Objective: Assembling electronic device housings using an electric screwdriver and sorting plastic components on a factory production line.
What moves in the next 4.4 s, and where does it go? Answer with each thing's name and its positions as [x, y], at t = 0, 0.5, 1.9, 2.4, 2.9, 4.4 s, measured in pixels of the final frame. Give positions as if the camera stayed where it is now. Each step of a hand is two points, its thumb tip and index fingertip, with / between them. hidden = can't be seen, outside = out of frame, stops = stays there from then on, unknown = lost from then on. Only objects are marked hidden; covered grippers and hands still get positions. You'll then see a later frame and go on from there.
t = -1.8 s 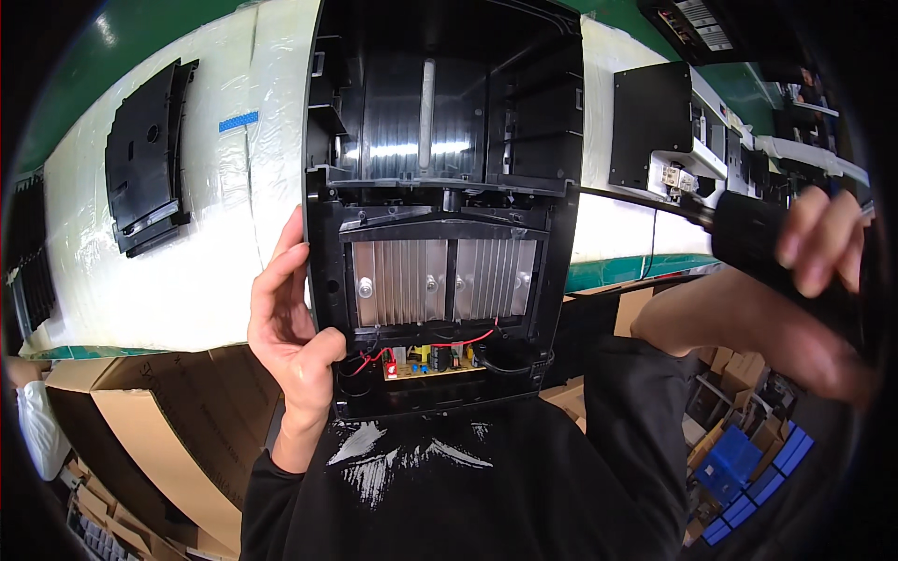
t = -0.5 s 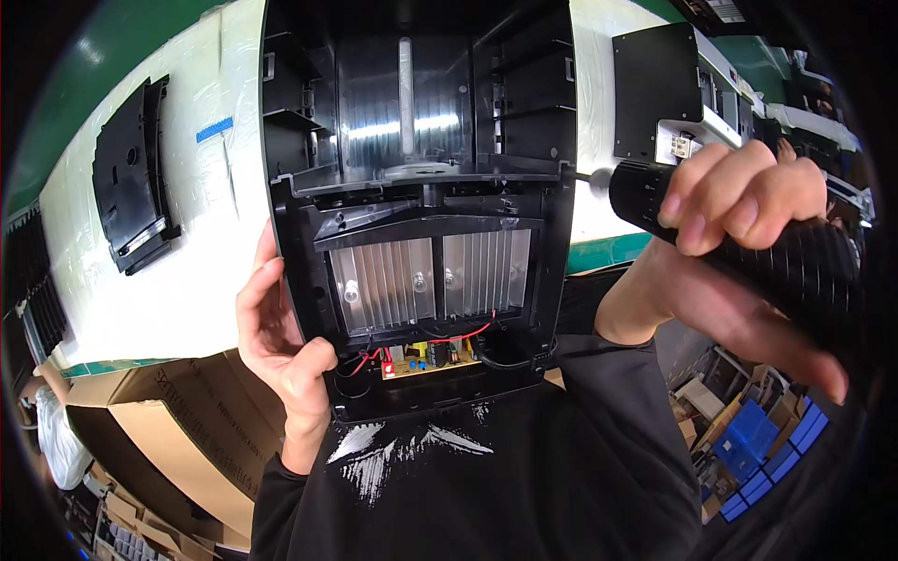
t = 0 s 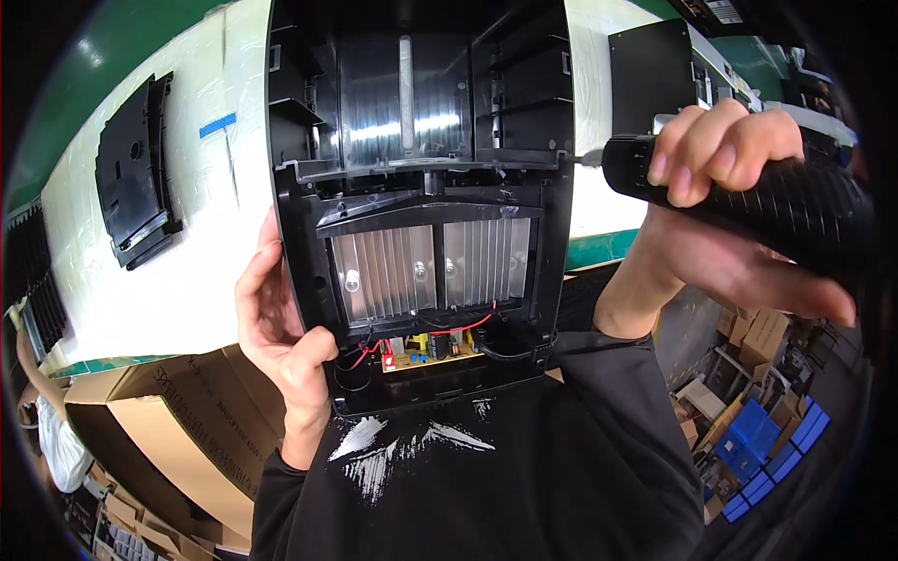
black plastic device housing: [421, 185] [416, 180] [433, 171] [457, 261] [453, 261] [432, 264]
black electric screwdriver: [730, 194] hidden [828, 215] [829, 214] [830, 209] [693, 124]
left hand: [323, 333]/[274, 238] [315, 334]/[266, 234] [237, 177]/[338, 62] [349, 145]/[446, 121] [343, 156]/[449, 121] [346, 140]/[437, 109]

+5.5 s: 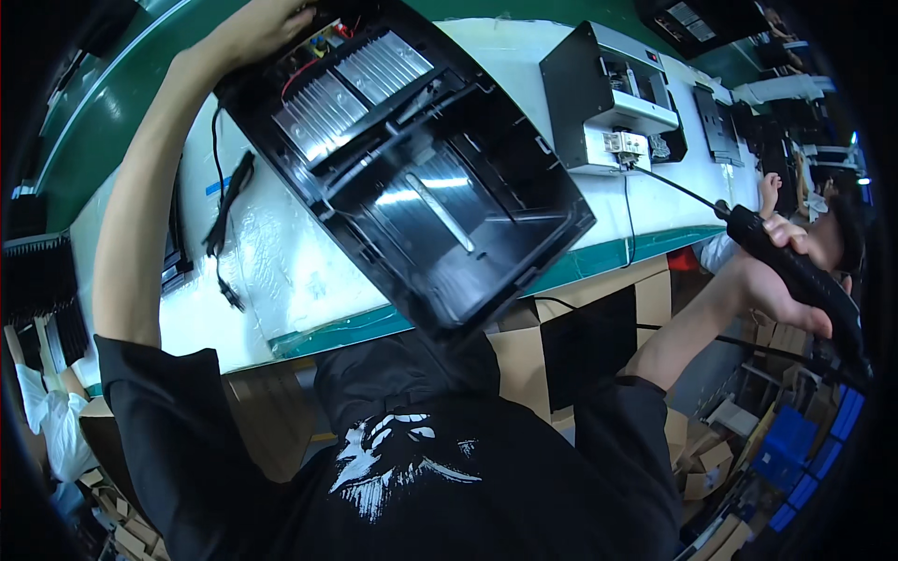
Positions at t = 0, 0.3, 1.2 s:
black plastic device housing: [403, 161] [415, 137] [372, 187]
black electric screwdriver: [793, 269] [773, 238] hidden
left hand: [323, 6]/outside [507, 275]/[540, 187] [399, 363]/[429, 317]
right hand: [815, 348]/[800, 241] [811, 325]/[777, 211] unknown

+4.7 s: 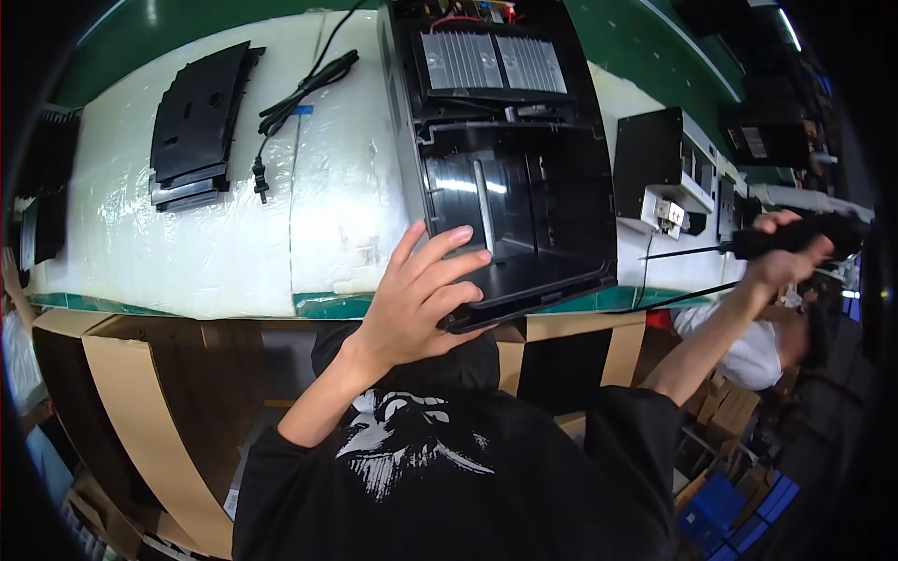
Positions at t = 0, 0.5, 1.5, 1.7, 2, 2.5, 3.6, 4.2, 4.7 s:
black plastic device housing: [505, 157] [498, 161] [501, 161] [499, 162] [495, 159] [495, 157] [469, 152] [476, 140] outside
black electric screwdriver: [793, 238] [783, 438] [626, 415] [612, 416] [561, 394] [604, 403] [654, 248] stops
left hand: [482, 320]/[473, 296] [483, 307]/[467, 285] [490, 318]/[470, 285] [489, 320]/[467, 287] [483, 300]/[467, 295] [489, 304]/[467, 294] [384, 302]/[384, 267] [389, 161]/[368, 120] outside

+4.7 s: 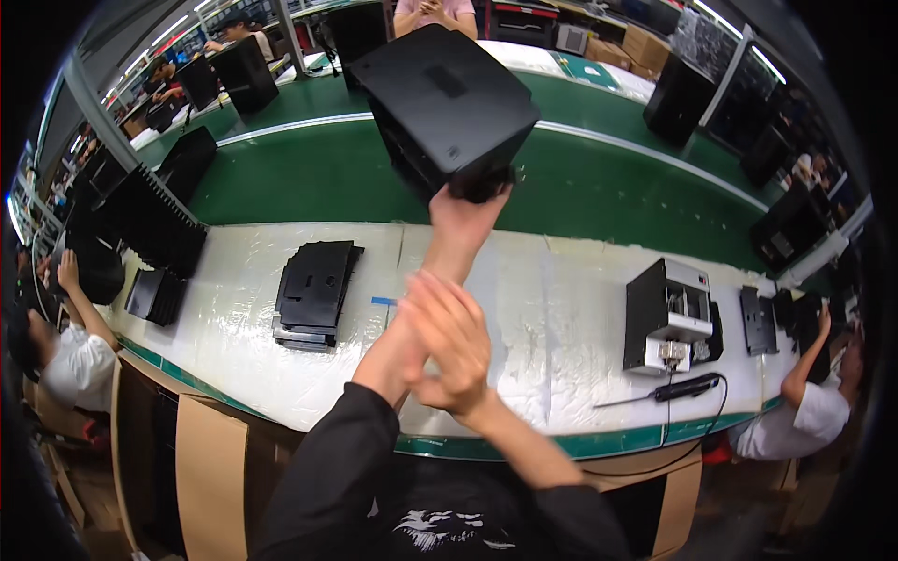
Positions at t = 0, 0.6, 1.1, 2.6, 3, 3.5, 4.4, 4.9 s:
black plastic device housing: [442, 112] [414, 120] [438, 103] stops
left hand: [468, 173]/[480, 155] [453, 139]/[474, 129] [437, 268]/[450, 251] [632, 447]/[657, 441] stops
right hand: [404, 343]/[409, 301] [473, 388]/[482, 366] [563, 425]/[579, 413] [604, 504]/[607, 514] [582, 489]/[589, 507] [580, 491]/[592, 509] [580, 493]/[588, 506] [596, 507]/[600, 518]

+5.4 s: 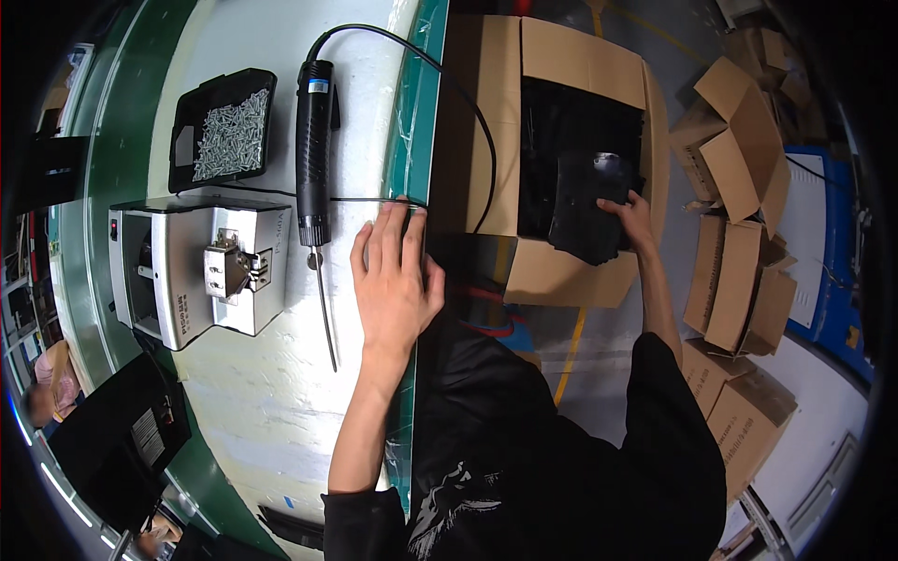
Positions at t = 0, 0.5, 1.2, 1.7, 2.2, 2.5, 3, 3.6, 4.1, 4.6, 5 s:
stack of black plastic panels: [589, 205] [620, 206] [306, 482] [287, 536] [293, 539] [295, 546] stops
left hand: [424, 259]/[419, 212] [434, 261]/[428, 225] [386, 490]/[377, 494] [338, 554]/[328, 546] [316, 559]/[299, 541] outside/[301, 546] outside/[351, 558] [280, 494]/[281, 476] [292, 468]/[282, 462] stops
right hand: [602, 200]/[608, 191] [649, 183]/[625, 159] [283, 478]/[279, 461] [262, 538]/[265, 522] [272, 534]/[257, 508] [277, 544]/[262, 518] [283, 439]/[261, 426] [277, 435]/[269, 433] stops

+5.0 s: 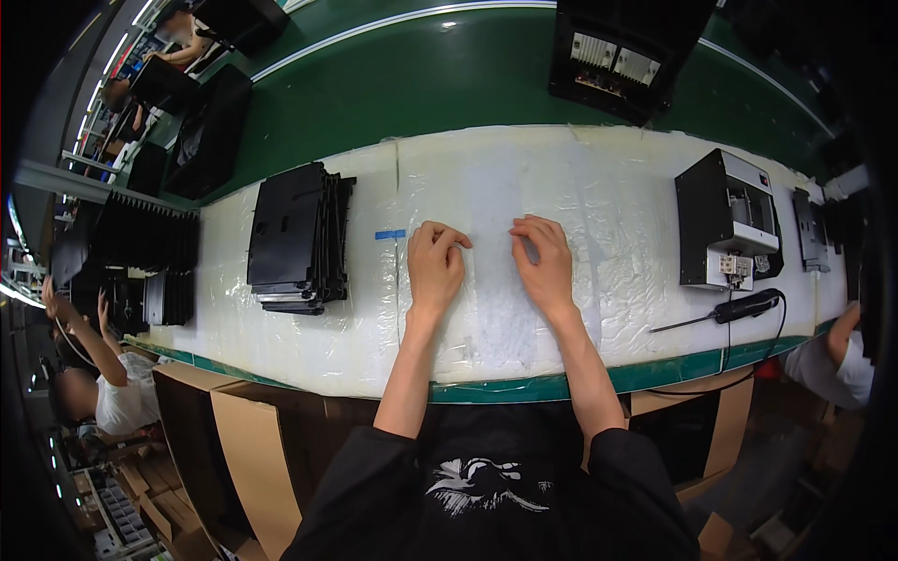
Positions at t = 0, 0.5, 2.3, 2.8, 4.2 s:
left hand: [447, 249]/[464, 241] [448, 249]/[462, 244] [468, 247]/[462, 244] [466, 243]/[465, 245] [509, 236]/[507, 222]

